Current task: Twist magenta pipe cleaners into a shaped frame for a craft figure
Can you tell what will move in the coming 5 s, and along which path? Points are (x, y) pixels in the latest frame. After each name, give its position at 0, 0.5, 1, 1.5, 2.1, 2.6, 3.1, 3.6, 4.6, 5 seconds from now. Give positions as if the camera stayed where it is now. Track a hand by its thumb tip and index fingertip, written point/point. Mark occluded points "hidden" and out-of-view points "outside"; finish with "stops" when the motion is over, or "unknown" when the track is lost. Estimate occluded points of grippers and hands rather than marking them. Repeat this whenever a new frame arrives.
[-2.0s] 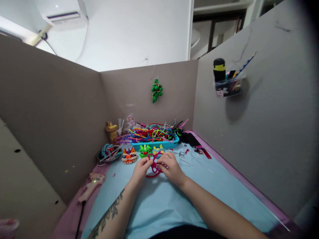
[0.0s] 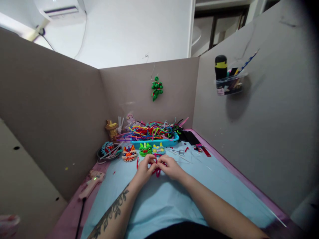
magenta pipe cleaner frame: (157, 167) (158, 153) (157, 158) (154, 155) (152, 158) (152, 155) (153, 156) (150, 156) (154, 143) (154, 150)
long magenta pipe cleaner: hidden hidden hidden hidden hidden hidden hidden (176, 122) (185, 146) (184, 149)
left hand: (157, 165)/(156, 160) (158, 162)/(157, 161) (159, 163)/(157, 166) (159, 162)/(158, 167) (155, 160)/(152, 166) (155, 161)/(154, 166) (155, 162)/(155, 166) (152, 159)/(150, 164) (154, 146)/(155, 150) (155, 153)/(156, 154)
right hand: (158, 163)/(158, 168) (163, 154)/(164, 159) (159, 160)/(161, 162) (159, 159)/(162, 163) (163, 154)/(163, 155) (175, 121)/(172, 120) unknown

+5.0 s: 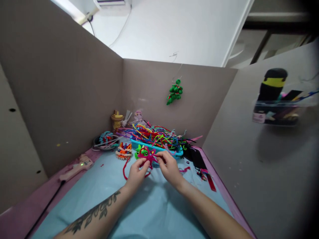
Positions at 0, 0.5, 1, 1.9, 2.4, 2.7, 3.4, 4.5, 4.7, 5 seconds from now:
magenta pipe cleaner frame: (149, 158) (152, 164) (160, 165) (155, 169) (155, 169) (154, 169) (153, 167) (148, 158) (152, 168) (153, 170)
long magenta pipe cleaner: (183, 171) (181, 174) (167, 152) (181, 171) (181, 170) (181, 170) (182, 172) (181, 173) (181, 173) (181, 170)
left hand: (149, 162)/(150, 163) (152, 166)/(153, 167) (137, 158)/(138, 155) (151, 167)/(151, 160) (152, 166)/(152, 159) (150, 164)/(150, 160) (153, 167)/(151, 161) (154, 172)/(155, 169) (152, 168)/(153, 166) (153, 168)/(152, 165)
right hand: (158, 158)/(155, 158) (156, 164)/(154, 165) (169, 154)/(168, 158) (158, 164)/(157, 166) (157, 166)/(156, 169) (158, 165)/(152, 163) (156, 165)/(154, 166) (157, 165)/(157, 169) (157, 165)/(156, 170) (156, 167)/(155, 171)

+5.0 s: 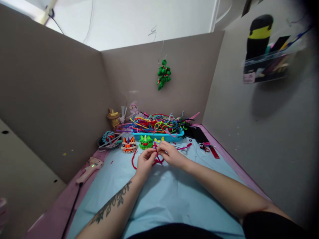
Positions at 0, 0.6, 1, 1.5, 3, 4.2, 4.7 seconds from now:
magenta pipe cleaner frame: (157, 155) (156, 154) (155, 153) (156, 152) (151, 150) (157, 153) (158, 153)
left hand: (156, 153)/(156, 151) (155, 153)/(154, 151) (154, 152)/(152, 150) (155, 152)/(154, 149) (150, 151)/(150, 145) (154, 152)/(154, 147) (157, 154)/(156, 149)
right hand: (159, 151)/(159, 155) (158, 151)/(158, 154) (155, 154)/(157, 154) (154, 155)/(157, 155) (165, 167)/(162, 168) (162, 147)/(161, 149) (161, 152)/(160, 155)

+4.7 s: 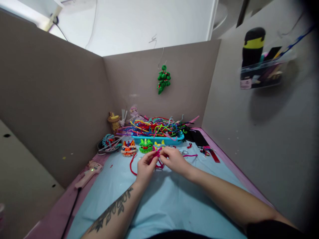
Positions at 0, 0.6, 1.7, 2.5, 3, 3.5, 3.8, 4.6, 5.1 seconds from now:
magenta pipe cleaner frame: (158, 157) (154, 154) (156, 156) (154, 156) (154, 156) (155, 155) (156, 155) (154, 151) (157, 154)
right hand: (162, 156)/(161, 159) (160, 156)/(160, 161) (159, 155)/(161, 161) (159, 159)/(153, 153) (158, 157)/(155, 156) (160, 155)/(157, 154) (161, 155)/(156, 154) (158, 154)/(158, 157) (160, 154)/(160, 159)

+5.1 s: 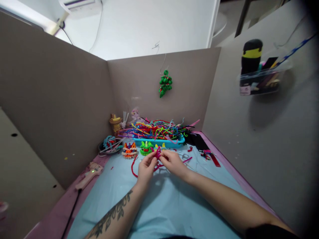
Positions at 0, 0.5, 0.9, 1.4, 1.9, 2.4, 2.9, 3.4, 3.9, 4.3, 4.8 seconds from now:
long magenta pipe cleaner: (185, 161) (185, 154) (186, 153) (186, 155) (184, 157) (187, 158) (186, 157) (185, 155) (186, 156) stops
left hand: (157, 158)/(156, 152) (158, 159)/(159, 155) (160, 160)/(157, 159) (158, 159)/(153, 156) (156, 158)/(148, 158) (157, 158)/(151, 154) (160, 160)/(155, 152) (160, 160)/(154, 152) (160, 161)/(158, 153) stops
right hand: (161, 157)/(161, 162) (162, 158)/(161, 160) (161, 160)/(161, 163) (161, 158)/(159, 160) (160, 159)/(159, 161) (162, 156)/(159, 155) (161, 157)/(159, 158) (162, 158)/(160, 161) (163, 158)/(163, 160) stops

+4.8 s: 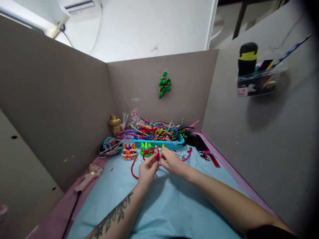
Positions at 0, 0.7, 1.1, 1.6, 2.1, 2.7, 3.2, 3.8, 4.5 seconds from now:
long magenta pipe cleaner: (185, 159) (184, 156) (185, 159) (186, 156) (186, 155) (183, 154) (184, 156) (177, 152) (179, 150)
left hand: (159, 162)/(158, 154) (157, 159)/(152, 154) (155, 158)/(148, 156) (157, 159)/(152, 155) (157, 159)/(153, 153) (156, 158)/(155, 152) stops

